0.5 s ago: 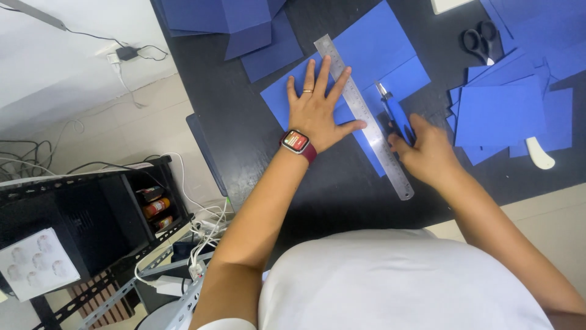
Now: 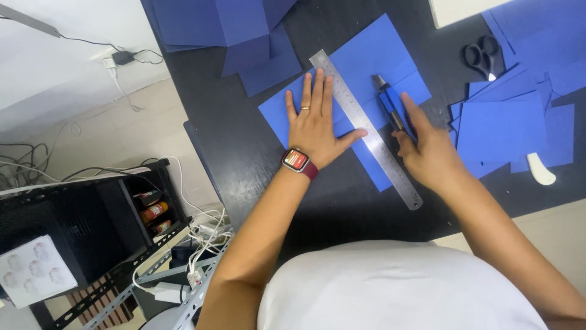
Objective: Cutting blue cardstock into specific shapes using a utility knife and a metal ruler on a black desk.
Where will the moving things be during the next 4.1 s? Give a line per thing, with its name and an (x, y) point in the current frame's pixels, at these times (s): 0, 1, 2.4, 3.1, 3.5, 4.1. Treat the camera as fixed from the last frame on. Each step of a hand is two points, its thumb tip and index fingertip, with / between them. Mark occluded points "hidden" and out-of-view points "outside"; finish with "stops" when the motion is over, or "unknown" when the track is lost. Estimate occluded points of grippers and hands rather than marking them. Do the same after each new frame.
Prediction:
blue utility knife: (393, 106) (352, 82) (348, 64) (366, 100) (374, 119) (378, 120)
metal ruler: (365, 129) (360, 113) (360, 116) (359, 127) (360, 129) (362, 134)
right hand: (404, 137)/(405, 97) (372, 113)/(361, 78) (381, 99)/(356, 56) (393, 135)/(380, 106) (402, 154)/(389, 125) (414, 155)/(390, 122)

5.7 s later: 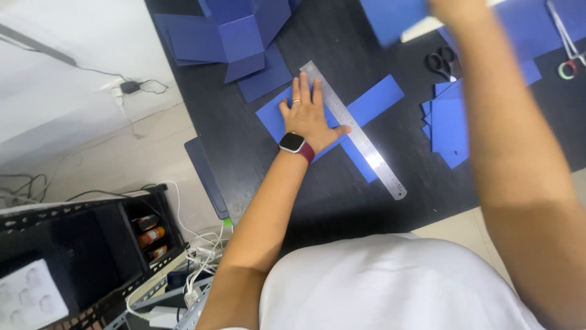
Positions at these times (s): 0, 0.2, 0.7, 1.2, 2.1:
blue utility knife: hidden (514, 22) (369, 145) (405, 128) (414, 153)
cross-shaped blue cardstock: (331, 123) (331, 123) (327, 134) (295, 137) (324, 143)
square blue cardstock offcut: hidden (463, 72) (476, 110) stops
left hand: (352, 134)/(318, 84) (342, 133)/(310, 84) (303, 119)/(289, 103) (252, 134)/(251, 130) (320, 179)/(311, 179)

